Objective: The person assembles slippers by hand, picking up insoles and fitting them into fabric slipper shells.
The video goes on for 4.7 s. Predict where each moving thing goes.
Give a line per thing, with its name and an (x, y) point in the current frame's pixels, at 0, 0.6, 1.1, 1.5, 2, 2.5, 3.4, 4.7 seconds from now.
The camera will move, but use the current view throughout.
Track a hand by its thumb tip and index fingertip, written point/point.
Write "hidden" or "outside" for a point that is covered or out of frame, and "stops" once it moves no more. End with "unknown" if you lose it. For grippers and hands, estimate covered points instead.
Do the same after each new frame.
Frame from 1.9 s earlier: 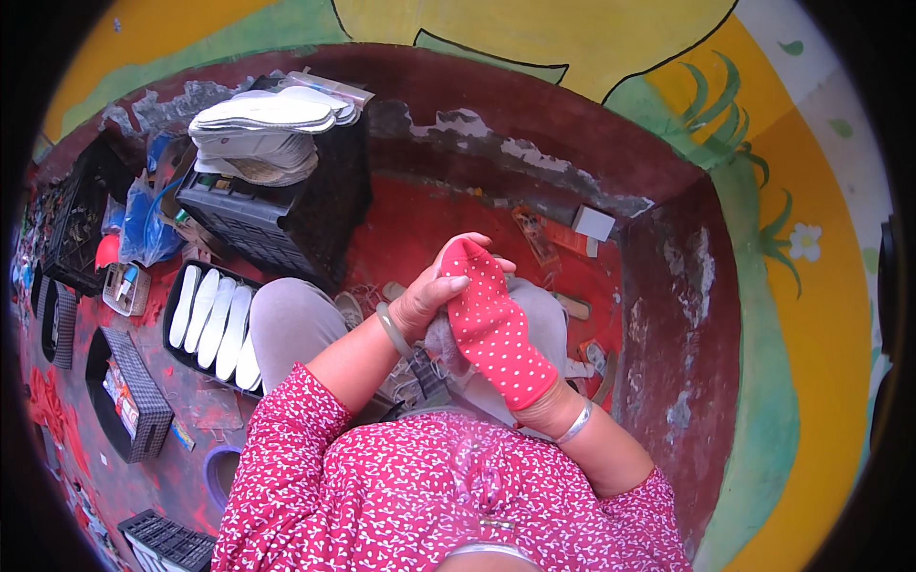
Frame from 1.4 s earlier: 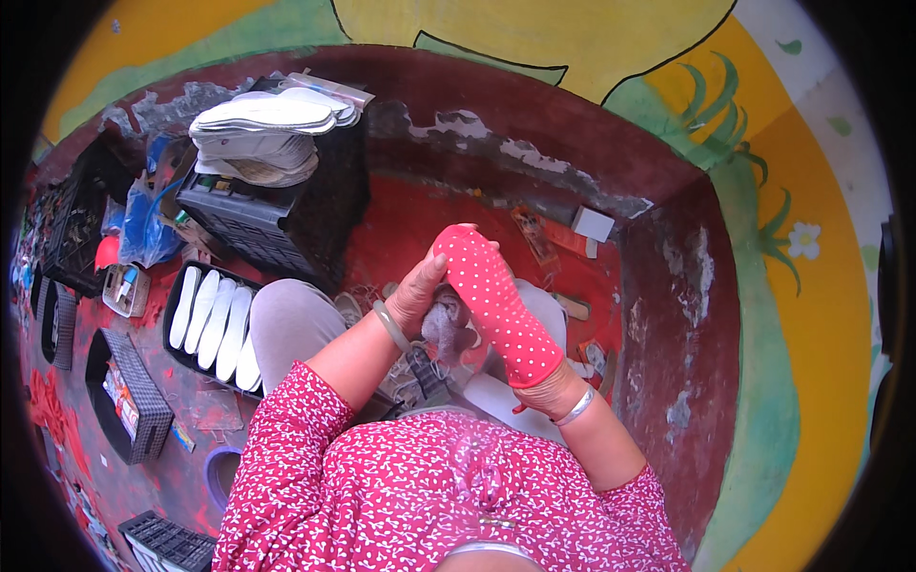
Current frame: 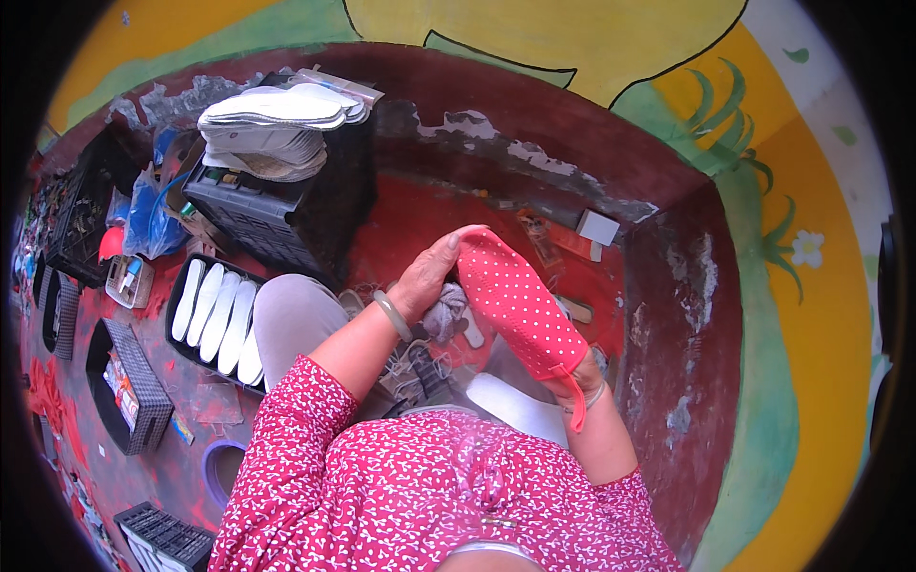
red polka-dot fabric slipper shell: (520, 303) (545, 311) (512, 314) (509, 305) (512, 314) (515, 331) (542, 326) (518, 315)
grey cloth rag: (447, 312) (443, 317) (451, 336) (454, 328) (448, 325) (437, 332) (444, 333) (431, 324)
left hand: (457, 235)/(485, 229) (472, 250)/(491, 244) (480, 282)/(503, 257) (468, 267)/(491, 252) (478, 267)/(492, 249) (480, 274)/(490, 273) (492, 293)/(503, 251) (465, 280)/(480, 288)
right hand: (565, 340)/(532, 304) (534, 364)/(533, 315) (498, 369)/(481, 325) (496, 350)/(487, 301) (500, 357)/(488, 310) (509, 375)/(497, 336) (588, 334)/(556, 320) (571, 307)/(578, 284)

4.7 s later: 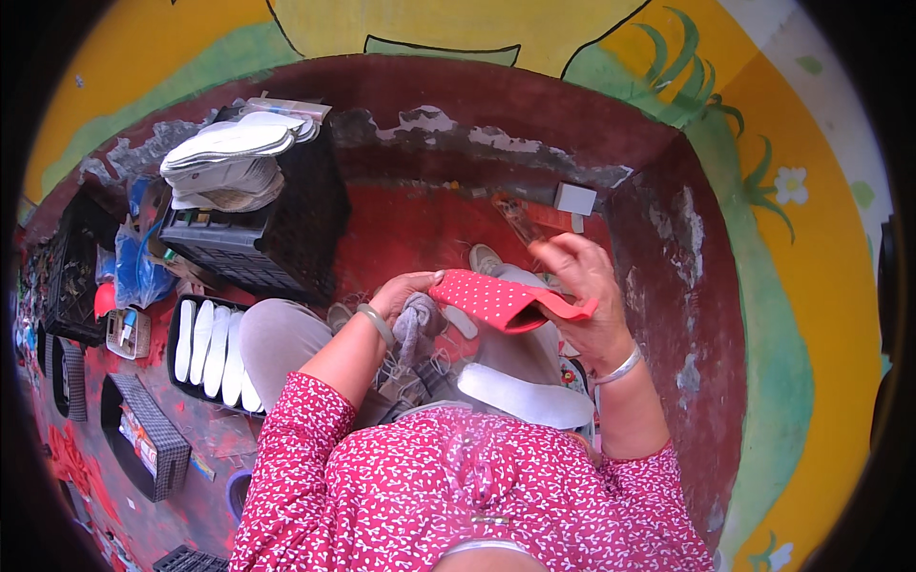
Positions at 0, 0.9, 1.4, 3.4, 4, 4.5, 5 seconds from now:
red polka-dot fabric slipper shell: (494, 300) (470, 291) (423, 327) (429, 318) (434, 321) (429, 314) (439, 314)
grey cloth rag: (414, 323) (366, 319) (335, 353) (373, 415) (381, 412) (387, 400) (383, 399)
left hand: (439, 274)/(457, 280) (436, 338)/(444, 327) (406, 370)/(414, 363) (404, 373)/(416, 354) (413, 373)/(421, 354) (403, 364)/(410, 348) (405, 358)/(411, 343)
right hand: (542, 284)/(544, 259) (498, 277)/(499, 273) (434, 294)/(436, 293) (524, 257)/(492, 261) (520, 256)/(484, 260) (509, 269)/(490, 269) (515, 268)/(500, 266)

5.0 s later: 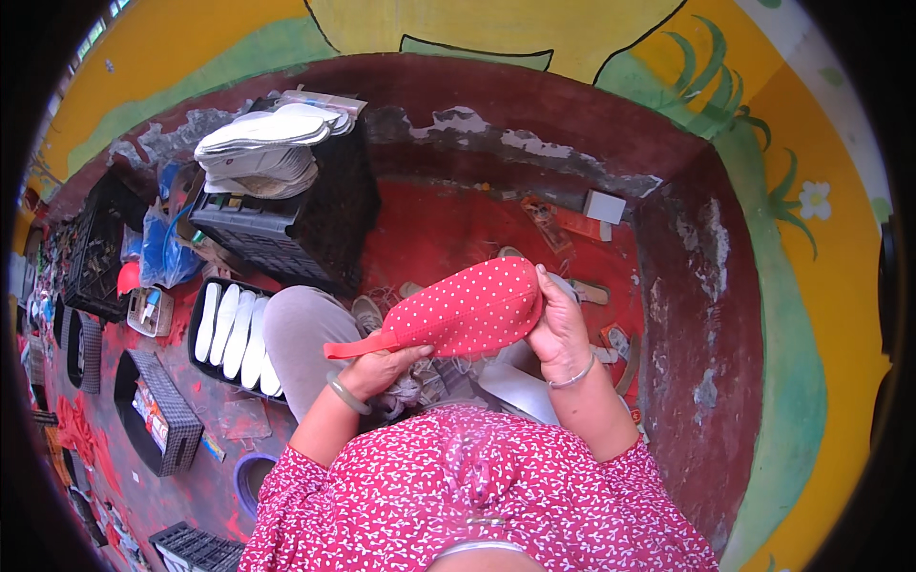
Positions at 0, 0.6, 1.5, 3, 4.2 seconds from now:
red polka-dot fabric slipper shell: (464, 309) (445, 310) (442, 314) (465, 326) (503, 266)
grey cloth rag: (402, 389) (398, 384) (375, 379) hidden (439, 374)
left hand: (427, 351)/(434, 336) (417, 346)/(425, 333) (416, 338)/(429, 317) (426, 330)/(435, 315) (479, 309)/(486, 307)
right hand: (541, 267)/(526, 265) (500, 328)/(498, 266) (511, 302)/(493, 314) (517, 344)/(501, 292) (530, 254)/(514, 248)

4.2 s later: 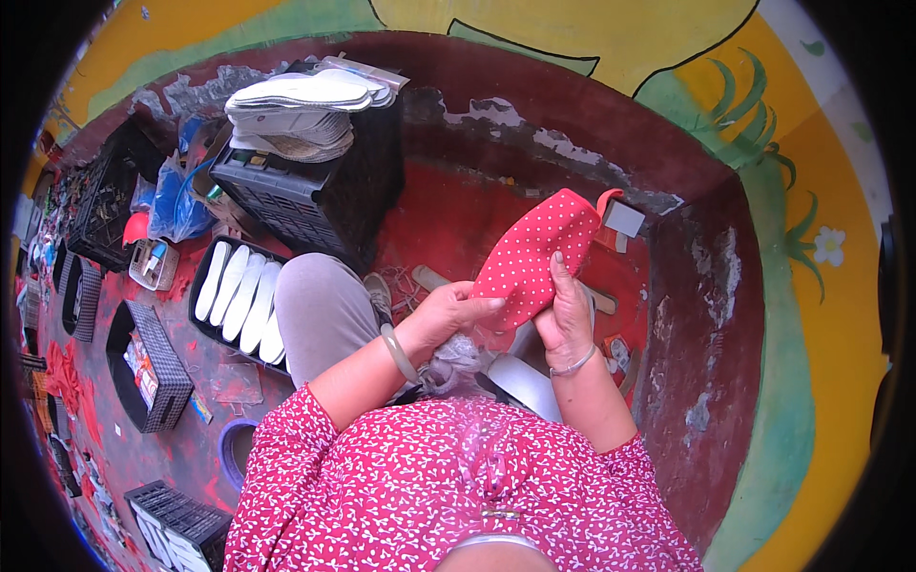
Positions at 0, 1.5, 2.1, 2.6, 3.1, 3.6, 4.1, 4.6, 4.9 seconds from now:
red polka-dot fabric slipper shell: (532, 262) (515, 282) (515, 291) (455, 231) (461, 239) (461, 241) (494, 272) (531, 284) (524, 276)
grey cloth rag: (455, 360) hidden hidden (438, 322) (444, 329) (436, 326) (429, 350) (434, 360) (437, 354)
left hand: (505, 300)/(510, 300) (476, 305)/(484, 285) (510, 316)/(511, 285) (442, 220)/(453, 226) (449, 236)/(457, 242) (463, 255)/(467, 254) (486, 303)/(494, 287) (502, 329)/(505, 306) (498, 316)/(505, 300)
right hand: (560, 254)/(544, 246) (505, 326)/(542, 246) (534, 262)/(540, 243) (519, 294)/(504, 277) (495, 294)/(503, 269) (513, 289)/(513, 284) (517, 302)/(527, 253) (562, 262)/(567, 251) (553, 261)/(554, 245)

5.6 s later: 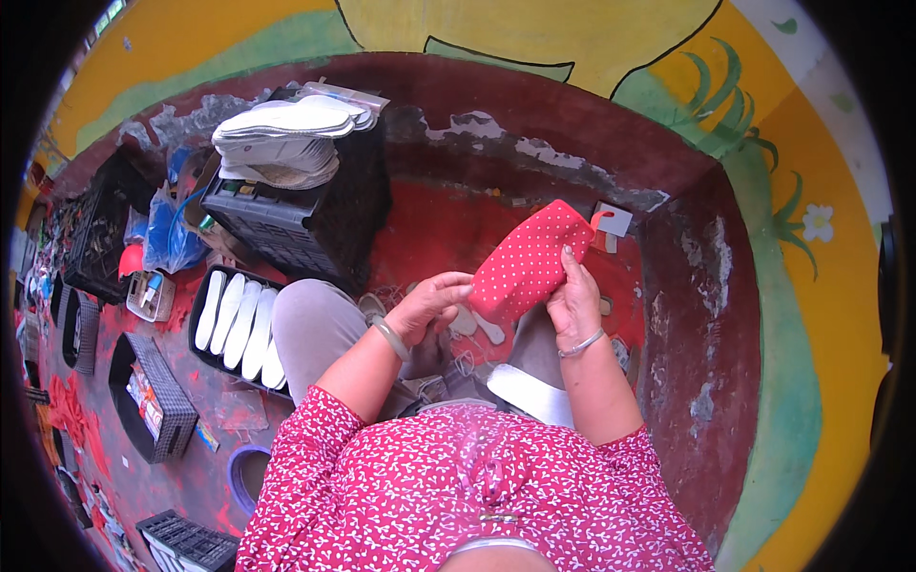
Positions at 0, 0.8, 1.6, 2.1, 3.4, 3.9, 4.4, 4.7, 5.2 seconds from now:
red polka-dot fabric slipper shell: (530, 262) (508, 271) (477, 290) (463, 289) (455, 308) (481, 334) (479, 304) (486, 297) (455, 262)
grey cloth rag: (428, 352) (431, 361) (430, 338) (422, 340) (423, 338) (438, 371) (435, 362) (442, 351) (426, 325)
left hand: (471, 293)/(480, 283) (482, 320)/(487, 298) (447, 262)/(447, 248) (449, 260)/(452, 250) (429, 250)/(451, 254) (471, 293)/(481, 288) (478, 288)/(481, 275) (477, 274)/(487, 276) (419, 239)/(446, 250)
right hand: (568, 248)/(556, 243) (537, 266)/(532, 255) (511, 313)/(503, 290) (511, 305)/(500, 290) (550, 245)/(540, 236) (524, 242)/(511, 261) (497, 249)/(494, 245) (514, 235)/(507, 237) (484, 282)/(475, 279)

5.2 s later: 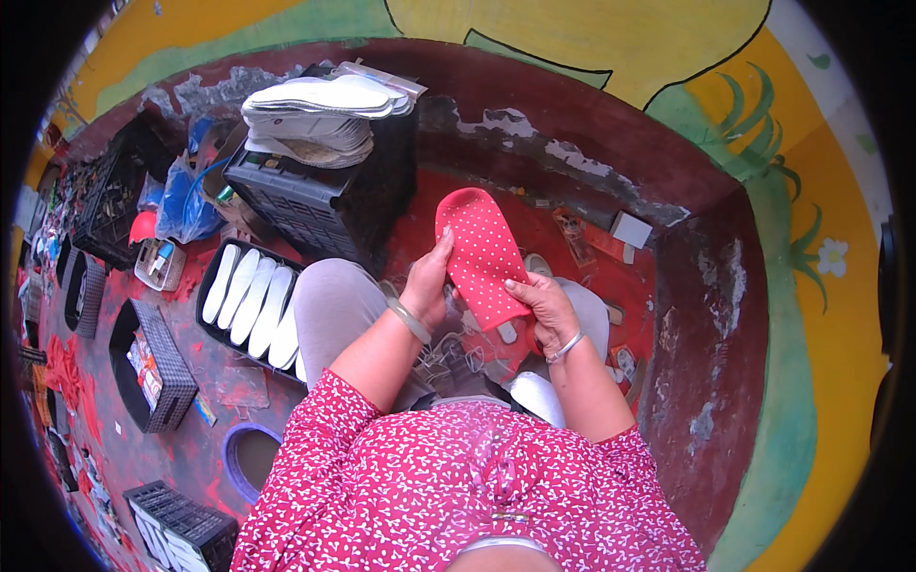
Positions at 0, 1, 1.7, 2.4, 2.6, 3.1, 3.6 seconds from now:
red polka-dot fabric slipper shell: (482, 257) (490, 264) (512, 294) (504, 292) (526, 282) (531, 263) (536, 266)
grey cloth rag: (447, 317) (452, 339) hidden hidden hidden hidden hidden
left hand: (449, 230)/(474, 244) (471, 262)/(487, 267) (494, 279)/(487, 263) (505, 302)/(508, 287) (507, 307)/(503, 293) (503, 306)/(504, 295) (504, 288)/(501, 274)
right hand: (510, 280)/(500, 276) (513, 293)/(532, 245) (569, 252)/(559, 255) (523, 286)/(522, 264) (556, 266)/(554, 252) (568, 258)/(562, 245) (554, 270)/(548, 256)

